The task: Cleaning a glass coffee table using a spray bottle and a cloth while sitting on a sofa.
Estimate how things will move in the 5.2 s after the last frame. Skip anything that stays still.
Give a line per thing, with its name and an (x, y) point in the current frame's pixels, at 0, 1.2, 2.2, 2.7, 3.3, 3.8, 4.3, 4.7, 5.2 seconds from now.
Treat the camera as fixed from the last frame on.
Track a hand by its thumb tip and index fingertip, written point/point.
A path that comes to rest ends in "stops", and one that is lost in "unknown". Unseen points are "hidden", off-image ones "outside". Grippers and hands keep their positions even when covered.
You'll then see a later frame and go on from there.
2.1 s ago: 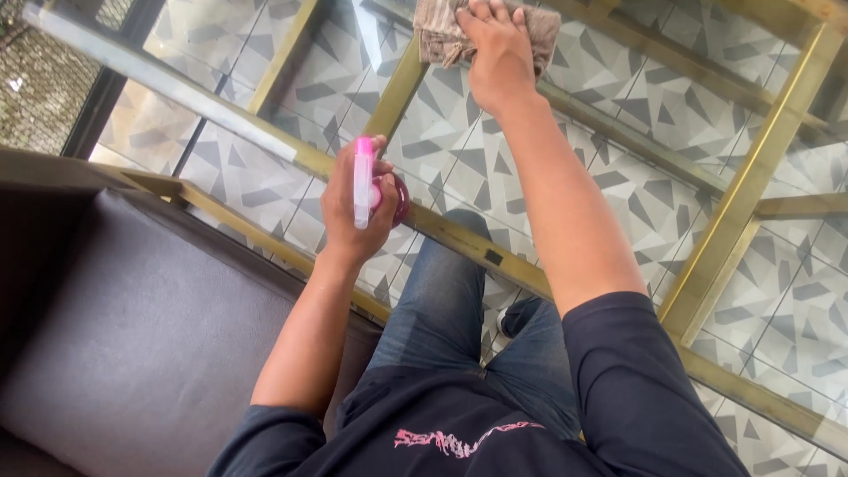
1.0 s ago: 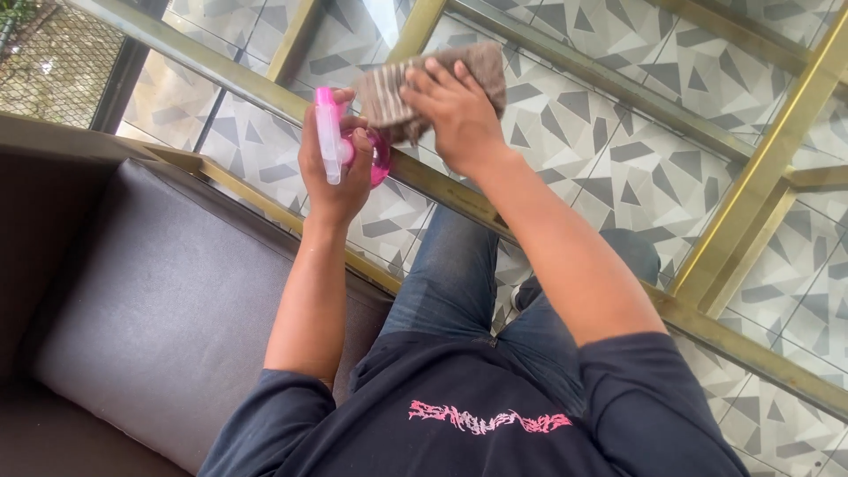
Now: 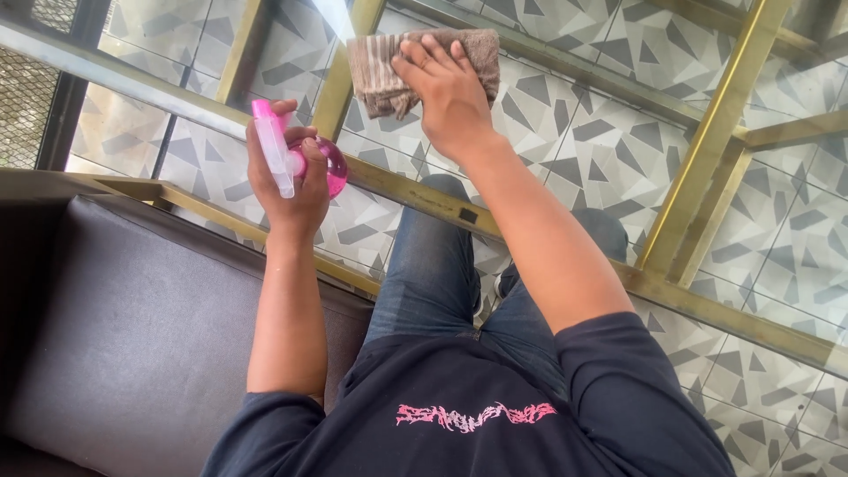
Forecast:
pink spray bottle: (303, 160) (272, 125) (253, 106) (254, 96) (262, 112) (235, 99) (251, 102) (256, 102) (236, 95)
folded brown cloth: (424, 70) (428, 189) (337, 160) (464, 207) (659, 295) (561, 242) (374, 160) (352, 156) (489, 216)
left hand: (304, 140)/(289, 115) (269, 101)/(253, 72) (246, 79)/(246, 69) (251, 79)/(186, 73) (245, 87)/(264, 86) (228, 82)/(212, 48) (244, 78)/(237, 66) (250, 83)/(204, 64) (232, 77)/(173, 66)
right hand: (432, 88)/(396, 56) (407, 224)/(399, 191) (334, 177)/(300, 152) (469, 222)/(435, 206) (663, 309)/(638, 282) (559, 255)/(536, 232) (373, 186)/(343, 158) (367, 182)/(320, 155) (478, 240)/(464, 210)

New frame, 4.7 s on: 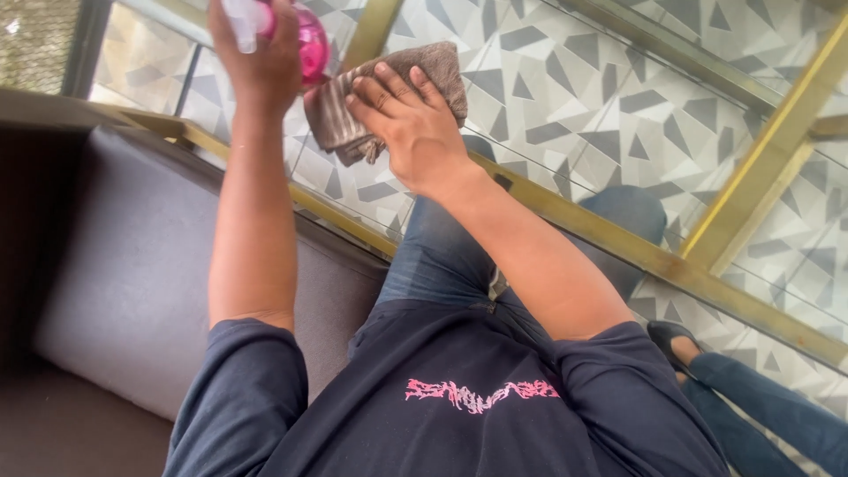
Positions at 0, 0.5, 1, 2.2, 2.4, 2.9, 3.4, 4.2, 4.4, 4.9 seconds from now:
pink spray bottle: (285, 30) (263, 21) (275, 30) (281, 36) (283, 38) (303, 39) (286, 34) (278, 25) (284, 12) (275, 1)
folded brown cloth: (386, 101) (529, 181) (660, 243) (675, 223) (693, 198) (803, 70) (693, 225) (780, 44) outside (684, 36)
left hand: (279, 6)/outside outside outside (270, 2)/(280, 4) (270, 4)/(278, 8) (293, 13)/outside (274, 1)/outside (273, 1)/outside outside outside
right hand: (399, 132)/(351, 97) (514, 206)/(502, 172) (663, 271)/(646, 221) (660, 245)/(666, 196) (683, 216)/(689, 164) (797, 101)/(790, 59) (679, 254)/(680, 199) (761, 74)/outside (787, 12)/outside (653, 70)/outside

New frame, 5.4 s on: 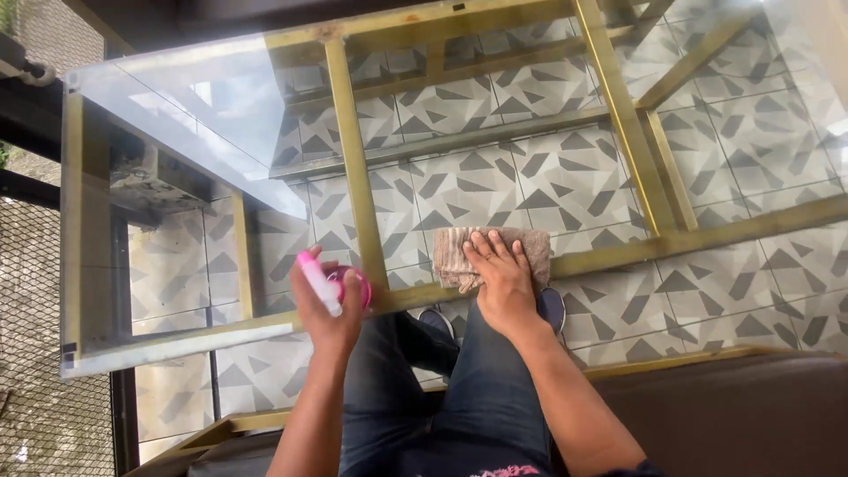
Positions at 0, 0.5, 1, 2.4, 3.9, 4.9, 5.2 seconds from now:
pink spray bottle: (337, 285) (316, 318) (271, 344) (303, 350) (168, 371) (108, 382) (114, 379)
folded brown cloth: (492, 257) (497, 208) (492, 204) (467, 226) (316, 182) (244, 189) (254, 209)
left hand: (348, 274)/(313, 251) (327, 305)/(309, 273) (282, 328)/(263, 302) (310, 324)/(310, 307) (164, 347)/(151, 330) (97, 365)/(65, 361) (102, 359)/(72, 354)
right hand: (492, 282)/(468, 244) (491, 222)/(478, 187) (484, 220)/(471, 187) (467, 249)/(440, 219) (330, 202)/(288, 183) (259, 200)/(216, 194) (274, 224)/(227, 217)

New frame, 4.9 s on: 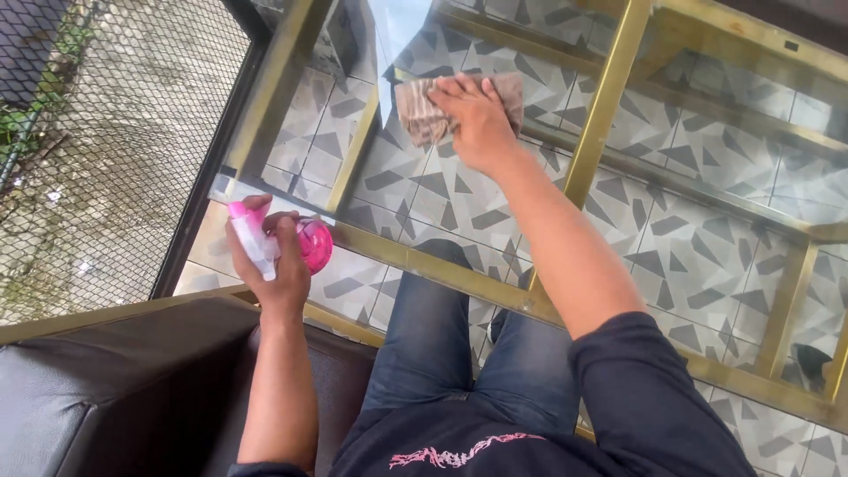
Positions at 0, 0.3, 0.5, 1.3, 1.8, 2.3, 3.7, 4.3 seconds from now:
folded brown cloth: (458, 107) (460, 135) (486, 218) (435, 160) (422, 159) (472, 261) (447, 232) (342, 86)
left hand: (283, 220)/(261, 200) (289, 216)/(272, 198) (289, 215)/(271, 196) (293, 210)/(275, 188) stops
right hand: (463, 126)/(430, 97) (468, 161)/(432, 128) (495, 246)/(456, 214) (443, 182)/(404, 155) (435, 184)/(392, 160) (481, 281)/(439, 261) (456, 247)/(414, 230) (355, 106)/(309, 75)

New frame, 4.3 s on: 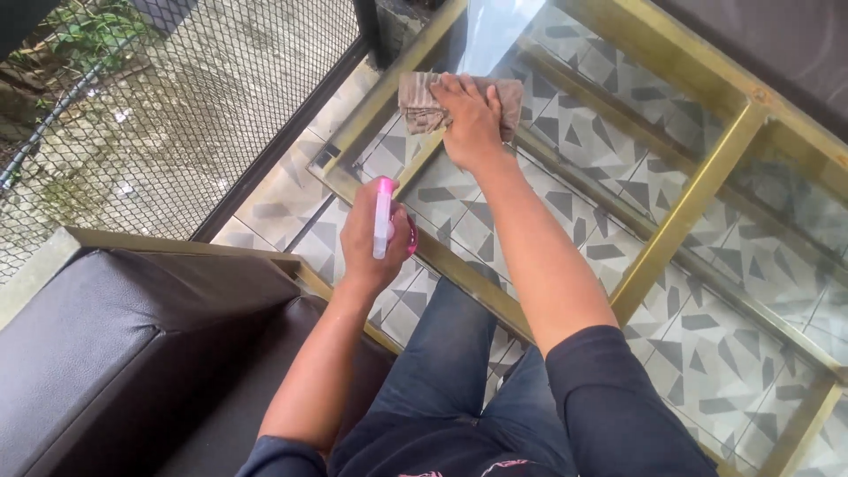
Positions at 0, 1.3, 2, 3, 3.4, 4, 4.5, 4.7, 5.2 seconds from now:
pink spray bottle: (395, 228) (380, 255) (347, 251) (363, 241) (375, 246) (382, 247) (372, 260) (355, 270) (331, 279)
folded brown cloth: (460, 105) (493, 183) (418, 134) (496, 64) (516, 176) (478, 170) (385, 140) (410, 195) (385, 190)
left hand: (398, 208)/(396, 185) (398, 236)/(401, 221) (369, 233)/(364, 210) (375, 222)/(368, 200) (388, 225)/(381, 204) (396, 232)/(386, 210) (383, 246)/(373, 224) (364, 254)/(353, 233) (336, 262)/(325, 243)
right hand: (465, 126)/(433, 87) (494, 204)/(464, 168) (426, 165)/(389, 138) (487, 83)/(472, 48) (512, 202)/(495, 160) (471, 195)/(450, 155) (394, 167)/(354, 141) (422, 223)/(379, 202) (397, 215)/(352, 191)

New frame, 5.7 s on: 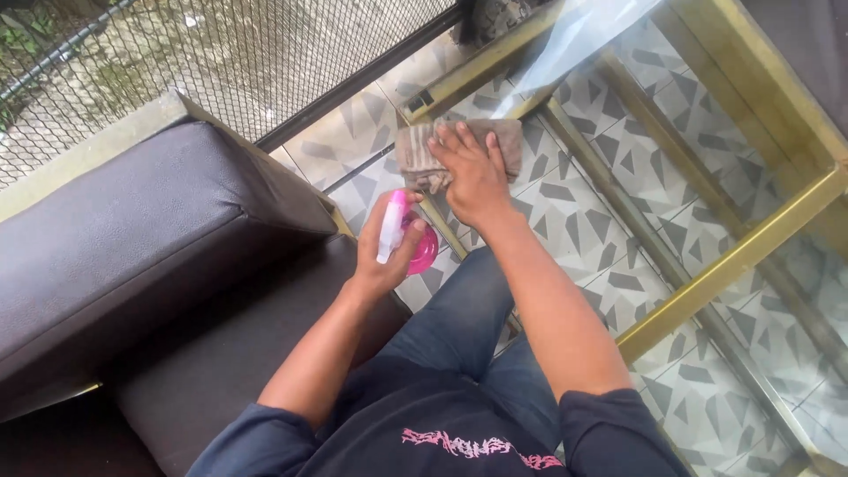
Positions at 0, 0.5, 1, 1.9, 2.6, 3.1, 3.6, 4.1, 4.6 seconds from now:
pink spray bottle: (408, 238) (411, 218) (405, 217) (392, 212) (419, 241) (453, 241) (446, 251) (454, 265) (465, 262)
folded brown cloth: (458, 154) (527, 247) (457, 96) (496, 63) (590, 272) (632, 263) (523, 92) (539, 242) (564, 304)
left hand: (421, 219)/(416, 196) (425, 193)/(427, 183) (417, 192)/(420, 186) (409, 196)/(412, 182) (437, 224)/(442, 212) (472, 226)/(477, 213) (464, 234)/(467, 225) (470, 250)/(473, 235) (484, 248)/(486, 230)
right hand: (465, 179)/(430, 144) (528, 274)/(498, 236) (436, 118)/(432, 73) (486, 88)/(465, 50) (585, 298)/(565, 258) (615, 278)/(609, 237) (509, 116)/(496, 74) (538, 263)/(510, 235) (555, 325)/(535, 288)

